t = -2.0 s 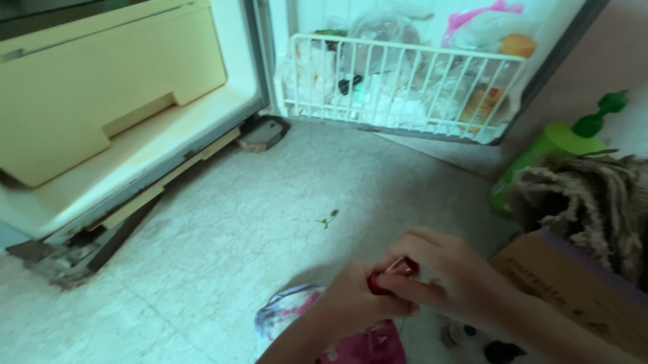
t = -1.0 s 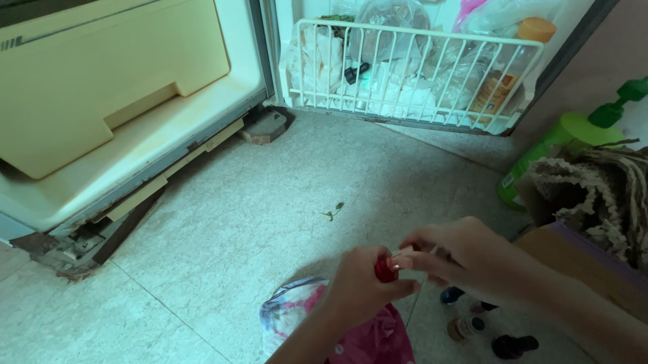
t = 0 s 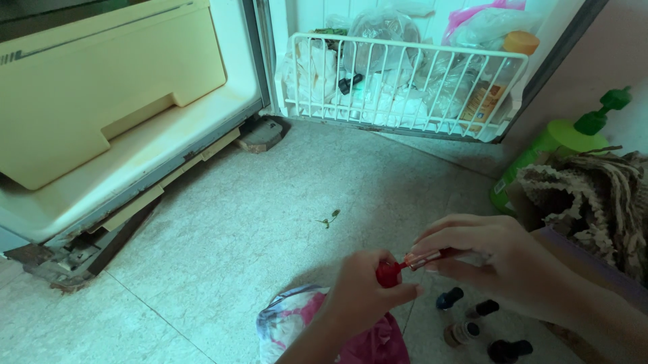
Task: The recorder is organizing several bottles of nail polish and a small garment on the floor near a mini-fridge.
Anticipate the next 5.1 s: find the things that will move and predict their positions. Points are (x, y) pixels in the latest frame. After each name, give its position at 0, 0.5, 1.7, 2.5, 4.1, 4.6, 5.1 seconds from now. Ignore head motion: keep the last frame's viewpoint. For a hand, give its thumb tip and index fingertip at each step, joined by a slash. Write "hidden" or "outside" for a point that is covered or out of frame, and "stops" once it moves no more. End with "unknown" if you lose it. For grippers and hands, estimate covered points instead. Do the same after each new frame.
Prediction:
red nail polish bottle with copper cap: (391, 273) (408, 280) (518, 323) outside outside hidden hidden
black nail polish bottle: hidden hidden hidden outside outside (404, 288) (266, 178)
silver outer cap: hidden hidden outside hidden outside (466, 300) hidden
left hand: (420, 293)/(396, 284) (432, 297)/(404, 291) (539, 347)/(509, 328) outside outside unknown
right hand: (434, 269)/(415, 256) (433, 283)/(424, 261) (562, 312)/(565, 324) outside outside (432, 273)/(437, 291) (289, 144)/(318, 173)

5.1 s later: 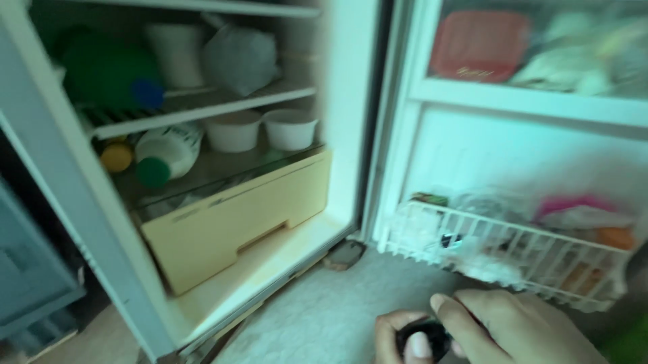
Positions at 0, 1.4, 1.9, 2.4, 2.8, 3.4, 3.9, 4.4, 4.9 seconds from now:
black nail polish bottle: (421, 340) (428, 344) (428, 344) (427, 343) (424, 338) (421, 333) outside outside outside
small black screw cap: hidden (452, 301) (458, 310) (450, 298) (452, 307) (475, 317) outside outside outside
nail polish brush: hidden hidden hidden hidden (446, 333) (436, 321) outside outside outside
silver outer cap: hidden (511, 351) (508, 356) outside (522, 345) (539, 355) outside outside outside
left hand: (417, 336)/(415, 324) (402, 323)/(427, 346) (404, 321)/(423, 342) (404, 321)/(423, 339) (405, 317)/(422, 344) (405, 312)/(426, 353) (399, 356)/outside outside outside
right hand: (441, 309)/(460, 338) (459, 353)/(448, 324) (453, 356)/(443, 326) (476, 355)/(455, 337) (471, 352)/(456, 322) outside/(472, 341) outside outside outside

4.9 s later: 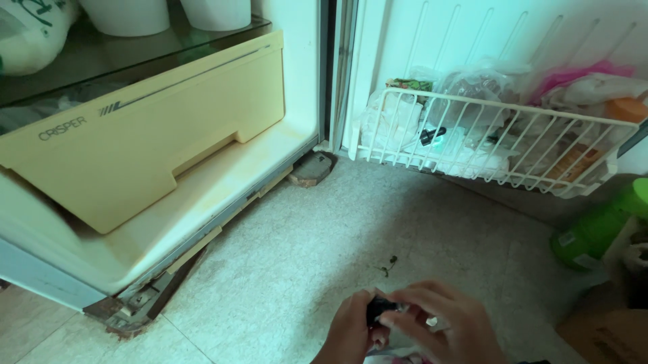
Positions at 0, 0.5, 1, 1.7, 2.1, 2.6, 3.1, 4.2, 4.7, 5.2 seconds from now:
black nail polish bottle: (379, 309) (321, 269) (259, 277) (357, 281) (371, 281) (376, 289) (375, 294) (381, 286) (388, 287) (364, 288)
nail polish brush: (399, 306) (336, 262) (358, 264) (387, 267) (388, 277) (391, 283) (390, 288) (419, 279) (415, 284) (386, 280)
silver outer cap: (433, 323) (393, 279) (430, 320) stops
left hand: (365, 290)/(384, 309) (297, 250)/(323, 269) (250, 263)/(269, 281) (348, 265)/(364, 289) (360, 263)/(377, 286) (371, 273)/(380, 298) (368, 276)/(375, 303) (374, 268)/(379, 297) (378, 269)/(390, 297) (358, 273)/(366, 298)
right hand: (398, 309)/(397, 291) (358, 281)/(355, 271) (327, 309)/(322, 300) (396, 281)/(400, 290) (393, 278)/(394, 269) (400, 296)/(399, 275) (402, 308)/(395, 281) (448, 294)/(436, 269) (435, 306)/(418, 276) (394, 325)/(390, 297)

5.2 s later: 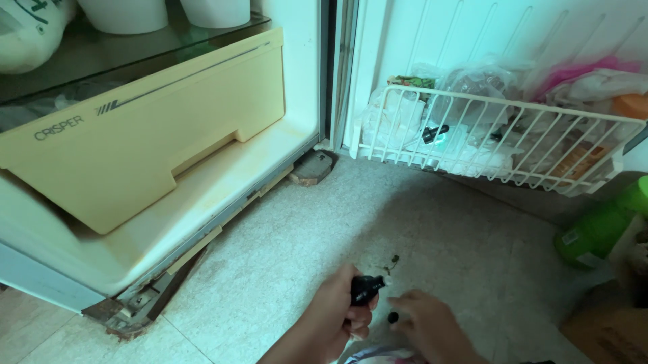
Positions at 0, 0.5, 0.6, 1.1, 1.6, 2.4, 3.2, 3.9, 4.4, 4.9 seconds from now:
black nail polish bottle: (363, 289) (374, 286) (376, 284) (377, 277) (385, 281) (383, 288) (380, 292) (384, 295) (396, 294) (377, 280)
small black screw cap: (393, 317) (423, 280) (425, 280) (420, 278) (412, 281) (404, 283) (403, 291) (406, 296) (411, 294) (394, 278)
nail polish brush: (385, 280) (403, 283) (406, 281) (405, 275) hidden hidden hidden hidden hidden hidden
left hand: (356, 274)/(365, 299) (360, 264)/(372, 296) (363, 262)/(375, 292) (359, 255)/(377, 284) (365, 254)/(384, 290) (363, 261)/(377, 298) (362, 266)/(376, 296) (370, 270)/(384, 304) (377, 272)/(384, 303) (360, 265)/(368, 293)
right hand: (394, 326)/(389, 298) (431, 293)/(430, 276) (437, 293)/(434, 274) (430, 297)/(425, 268) (424, 298)/(412, 272) (406, 293)/(406, 283) (416, 300)/(413, 289) (420, 295)/(420, 292) (417, 285)/(425, 311) (424, 273)/(433, 301)

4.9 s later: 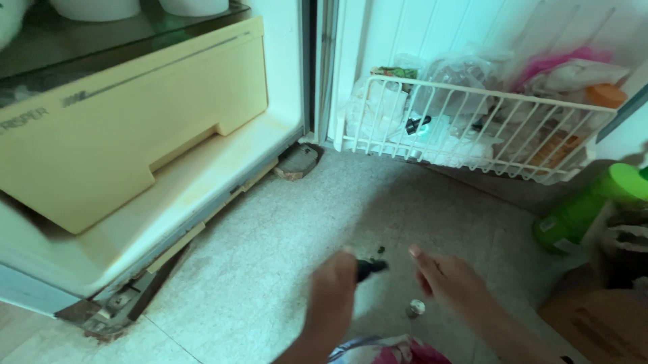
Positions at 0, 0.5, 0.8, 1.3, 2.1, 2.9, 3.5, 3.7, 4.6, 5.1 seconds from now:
black nail polish bottle: (362, 269) (367, 290) (379, 294) (406, 276) (451, 351) (462, 349) stops
small black screw cap: (380, 266) (384, 288) (399, 282) (424, 271) (456, 351) (463, 350) stops
silver outer cap: (415, 308) (414, 287) (403, 292) (488, 257) outside stops
left hand: (346, 255)/(354, 282) (354, 271)/(358, 298) (365, 270)/(367, 293) (394, 262)/(399, 283) outside/(459, 341) (437, 333)/(452, 305) (518, 333)/(532, 315) (533, 345)/(548, 325) outside outside/(603, 356)
right hand: (409, 261)/(418, 288) (417, 298)/(411, 283) (413, 304)/(400, 280) (487, 268)/(477, 249) outside outside/(522, 346) outside outside outside outside

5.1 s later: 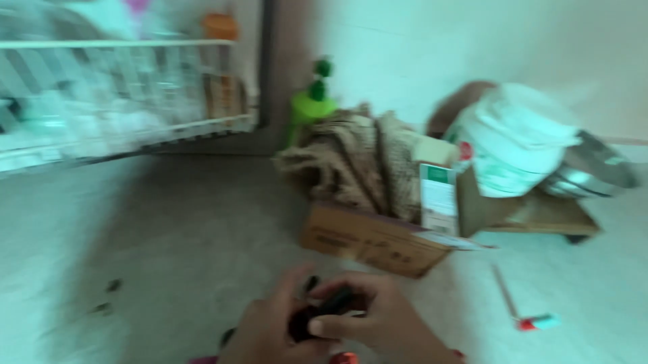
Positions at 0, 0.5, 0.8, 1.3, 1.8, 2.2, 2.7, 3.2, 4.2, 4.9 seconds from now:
silver outer cap: (250, 357) (250, 357) (250, 357) (250, 357) (250, 357) (241, 346) (229, 332) (216, 313) (135, 346) (104, 320)
dark maroon nail polish bottle: (304, 324) (361, 293) (340, 310) (335, 310) (335, 310) (335, 310) (335, 310) (339, 314) (166, 309) (191, 299)
long black outer cap: (336, 301) (373, 282) (345, 303) (341, 302) (341, 302) (341, 302) (341, 302) (346, 309) (264, 270) (234, 310)
dark nail polish bottle with orange cap: outside outside outside outside (423, 362) (298, 294) (236, 294) (229, 296) (212, 300) hidden
left hand: (331, 326)/(316, 275) (301, 282)/(292, 249) (274, 285)/(272, 263) (300, 290)/(303, 270) (237, 299)/(238, 267) (249, 357)/(257, 344) (231, 348)/(231, 334) (209, 296)/(235, 295) (175, 325)/(193, 317) (67, 283)/(131, 274)
right hand: (320, 329)/(316, 304) (355, 306)/(359, 276) (334, 327)/(338, 301) (413, 341)/(415, 332) (423, 359)/(430, 345) (297, 305)/(307, 293) (252, 298)/(249, 292) (335, 326)/(339, 308) (260, 274)/(265, 270) (198, 305)/(210, 289)

